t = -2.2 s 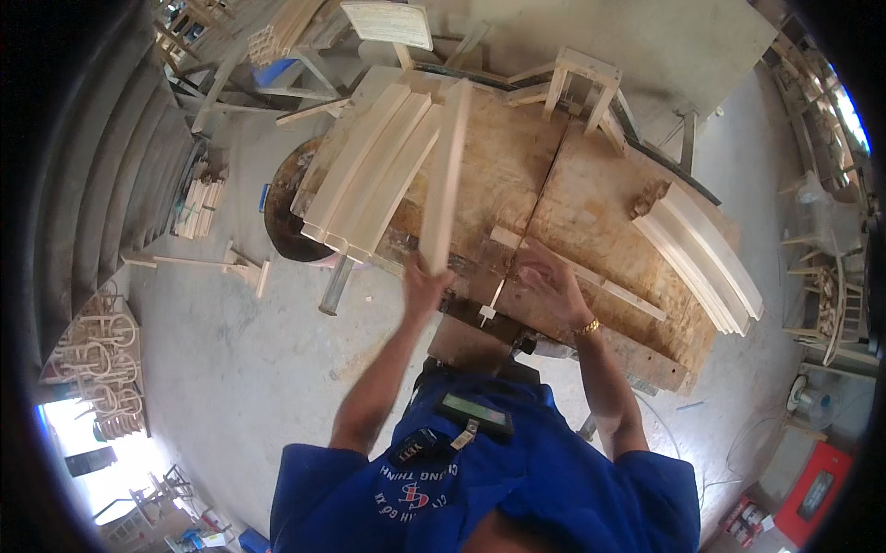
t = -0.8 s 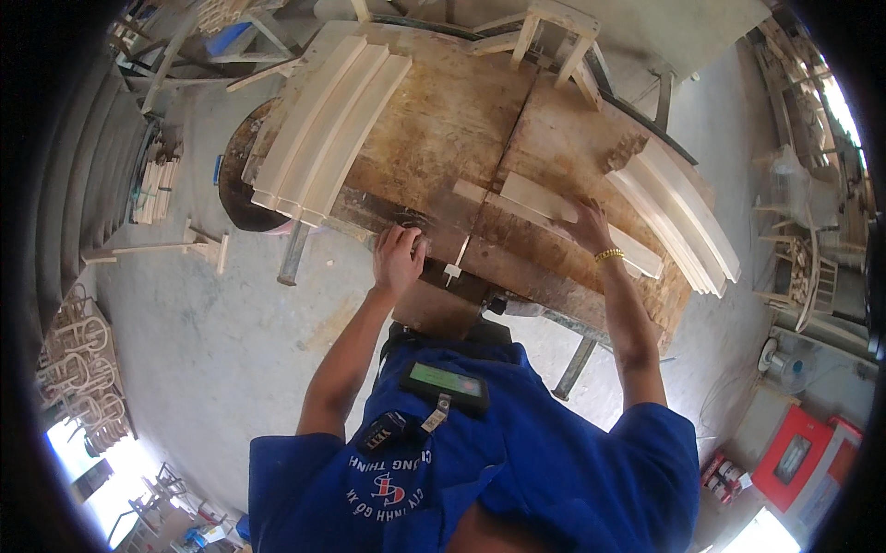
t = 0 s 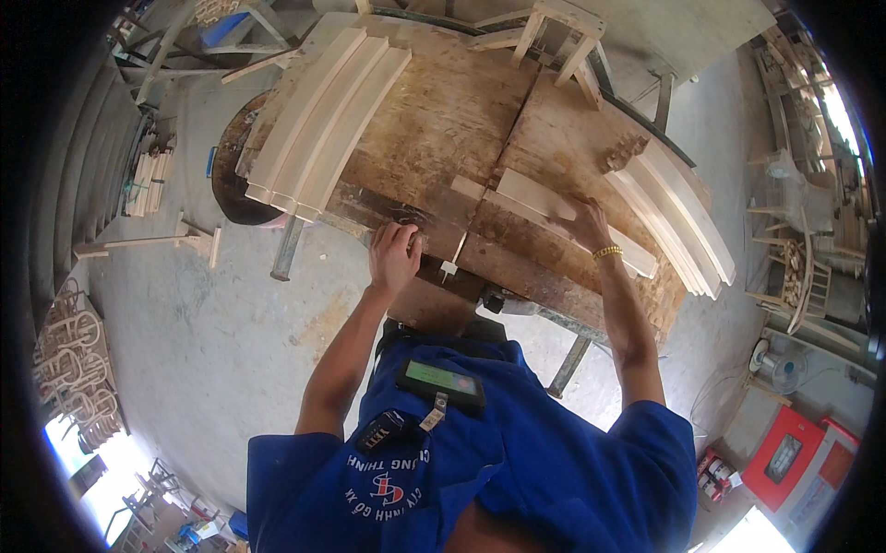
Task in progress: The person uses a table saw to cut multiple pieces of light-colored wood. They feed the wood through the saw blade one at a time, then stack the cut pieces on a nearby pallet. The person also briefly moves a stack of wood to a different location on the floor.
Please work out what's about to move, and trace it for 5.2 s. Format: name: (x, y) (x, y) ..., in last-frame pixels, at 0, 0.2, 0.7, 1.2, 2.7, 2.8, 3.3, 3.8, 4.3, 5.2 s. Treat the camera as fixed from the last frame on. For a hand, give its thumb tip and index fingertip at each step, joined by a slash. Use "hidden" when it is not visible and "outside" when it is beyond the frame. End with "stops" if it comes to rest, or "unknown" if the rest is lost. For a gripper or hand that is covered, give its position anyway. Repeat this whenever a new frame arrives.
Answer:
light wooden plank: (580, 220) (579, 219) (578, 222) (578, 225) (579, 229) (577, 228) (577, 229) (578, 227) (587, 223) (699, 219)
plywood sliding saw table: (485, 177) (485, 174) (483, 174) (483, 173) (479, 173) (478, 173) (477, 175) (475, 170) (499, 166) (504, 159)
right hand: (549, 221)/(561, 192) (542, 229)/(562, 190) (541, 228)/(561, 190) (539, 226)/(560, 188) (542, 224)/(563, 183) (543, 225)/(561, 184) (543, 223)/(561, 183) (538, 222)/(561, 181) (564, 227)/(575, 197) (643, 218)/(664, 181)

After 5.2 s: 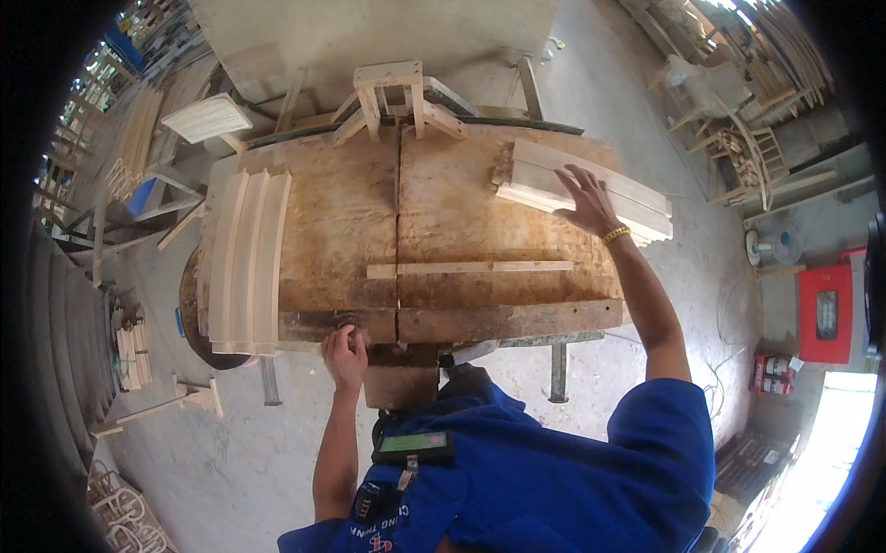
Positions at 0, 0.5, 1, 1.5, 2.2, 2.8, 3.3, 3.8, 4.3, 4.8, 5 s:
light wooden plank: (226, 254) (226, 254) (219, 255) (248, 276) (477, 232) (495, 249) stops
plywood sliding saw table: (396, 235) (392, 238) (380, 245) stops
left hand: (358, 334)/(352, 327) (367, 332)/(360, 326) (231, 307)/(203, 309) (272, 317)/(274, 320) (405, 326)/(390, 311) (359, 331)/(347, 320) (360, 331)/(350, 324) (358, 331)/(351, 324) (356, 327)/(350, 322) stops
right hand: (555, 211)/(556, 167) (546, 196)/(549, 151) (521, 209)/(527, 168) (457, 285)/(457, 252) (478, 259)/(475, 212) (463, 264)/(461, 228) (465, 262)/(463, 230) (462, 264)/(460, 229) (454, 264)/(457, 223) stops

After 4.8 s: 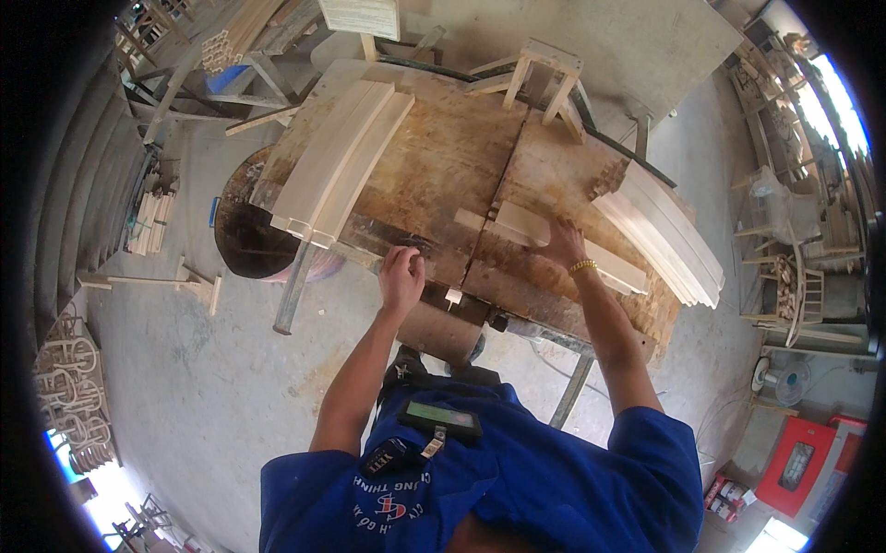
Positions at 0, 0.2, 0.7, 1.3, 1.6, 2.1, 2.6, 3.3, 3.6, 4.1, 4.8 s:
light wooden plank: (574, 245) (574, 245) (574, 244) (577, 244) (573, 246) (569, 252) (668, 226) stops
light wooden plank: (363, 163) (363, 163) (363, 163) (363, 163) (363, 163) (363, 163) (363, 163) (363, 163) (363, 168) (421, 173) (570, 237)
left hand: (419, 257)/(416, 251) (420, 258)/(417, 252) (419, 256)/(416, 253) (421, 255)/(418, 253) (418, 257)/(415, 256) (411, 265)/(411, 263) (411, 268)/(410, 265) (340, 242)/(319, 230) (324, 234)/(311, 241) (444, 292)/(431, 276) (418, 273)/(416, 261)
right hand: (528, 249)/(545, 208) (528, 250)/(545, 208) (529, 250)/(545, 207) (532, 247)/(547, 207) (528, 250)/(544, 209) (557, 258)/(566, 231) (666, 232)/(674, 207) (657, 238)/(678, 208) (540, 267)/(546, 235) (443, 224)/(457, 194) (567, 256)/(577, 225)

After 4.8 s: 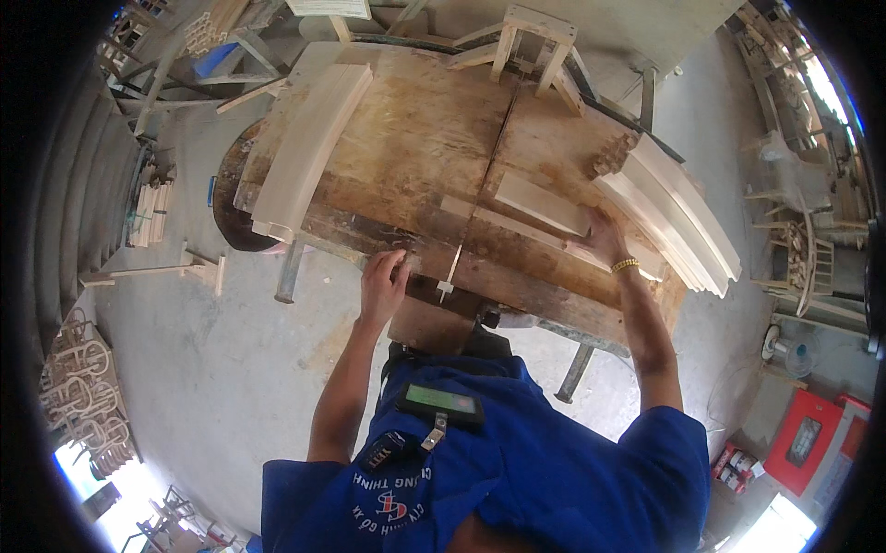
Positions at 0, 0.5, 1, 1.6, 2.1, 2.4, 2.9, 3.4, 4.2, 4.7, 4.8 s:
light wooden plank: (570, 216) (571, 229) (571, 229) (574, 230) (574, 232) (575, 231) (575, 232) (573, 234) (579, 233) (589, 236) (592, 237)
plywood sliding saw table: (475, 180) (475, 181) (474, 182) (479, 177) (478, 179) (477, 178) (477, 179) (474, 181) (503, 185) (506, 179) (504, 177)
left hand: (407, 265)/(403, 253) (409, 258)/(405, 250) (409, 258)/(406, 251) (408, 253)/(405, 248) (407, 250)/(404, 246) (406, 248)/(404, 244) (406, 245)/(405, 242) (404, 246)/(404, 242) (407, 245)/(407, 239) (404, 249)/(400, 246) (400, 250)/(398, 246)
right hand: (566, 239)/(578, 205) (532, 230)/(540, 196) (534, 228)/(542, 198) (533, 229)/(544, 200) (523, 233)/(542, 189) (526, 235)/(543, 190) (525, 233)/(544, 189) (523, 229)/(542, 188) (511, 218)/(529, 187) (531, 224)/(539, 194) (534, 221)/(541, 194)

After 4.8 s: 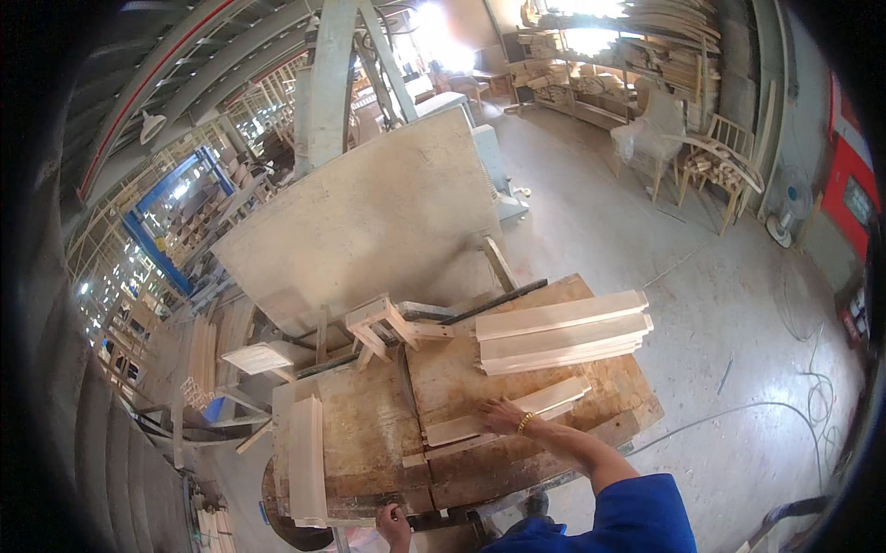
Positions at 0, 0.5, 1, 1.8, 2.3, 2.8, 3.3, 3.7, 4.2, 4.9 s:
light wooden plank: (509, 412) (562, 381) (562, 374) (559, 335) (550, 344) (531, 358) stops
light wooden plank: (307, 460) (307, 460) (307, 460) (307, 460) (307, 460) (314, 462) (312, 474) (408, 380) (492, 408) (510, 412)
plywood sliding saw table: (415, 427) (421, 421) (412, 432) (416, 427) (392, 450) (392, 450) (392, 450) (392, 450) (392, 450) (403, 442)
left hand: (398, 506)/(396, 504) (398, 508)/(395, 506) (398, 509)/(396, 507) (402, 507)/(399, 504) (397, 506)/(394, 502) (320, 502)/(306, 494) (370, 500)/(362, 501) (452, 487)/(415, 480) (404, 503)/(397, 497) (393, 506)/(383, 501)
right hand: (480, 431)/(470, 410) (529, 401)/(521, 381) (547, 388)/(537, 363) (548, 347)/(538, 322) (560, 339)/(543, 322) (522, 402)/(510, 383) (463, 474)/(452, 454) (394, 467)/(404, 426) (503, 422)/(484, 396) (493, 431)/(481, 407)

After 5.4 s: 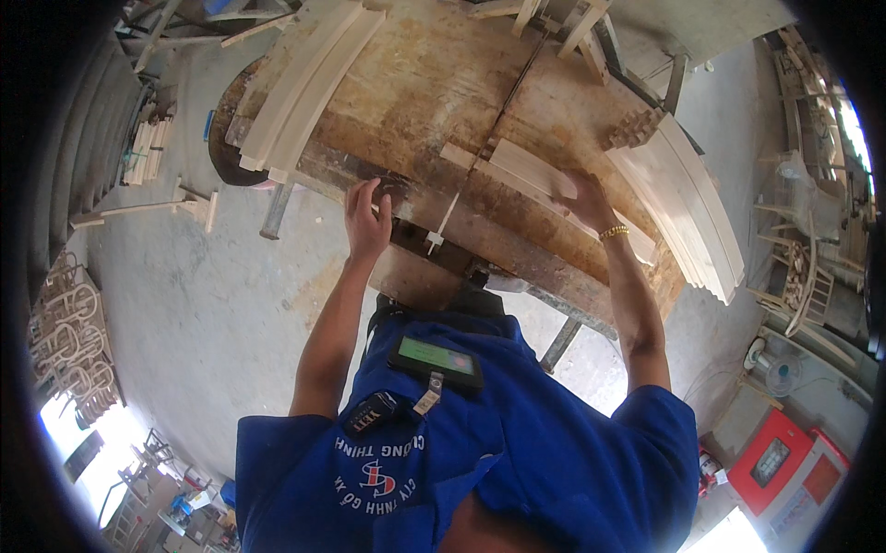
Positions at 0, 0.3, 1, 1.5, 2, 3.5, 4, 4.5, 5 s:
light wooden plank: (576, 196) (577, 196) (574, 196) (578, 194) (580, 192) (579, 195) (577, 196) (719, 203) (704, 199)
left hand: (386, 194)/(377, 178) (387, 194)/(379, 178) (385, 196)/(379, 184) (390, 192)/(386, 181) (391, 189)/(387, 180) (383, 193)/(388, 177) (374, 201)/(379, 187) (380, 199)/(385, 187) (300, 161)/(276, 145)
right hand: (554, 199)/(563, 168) (555, 198)/(563, 167) (541, 206)/(563, 169) (539, 200)/(564, 164) (539, 202)/(565, 163) (535, 199)/(562, 161) (561, 201)/(571, 167) (708, 209)/(716, 175) (691, 206)/(708, 173)

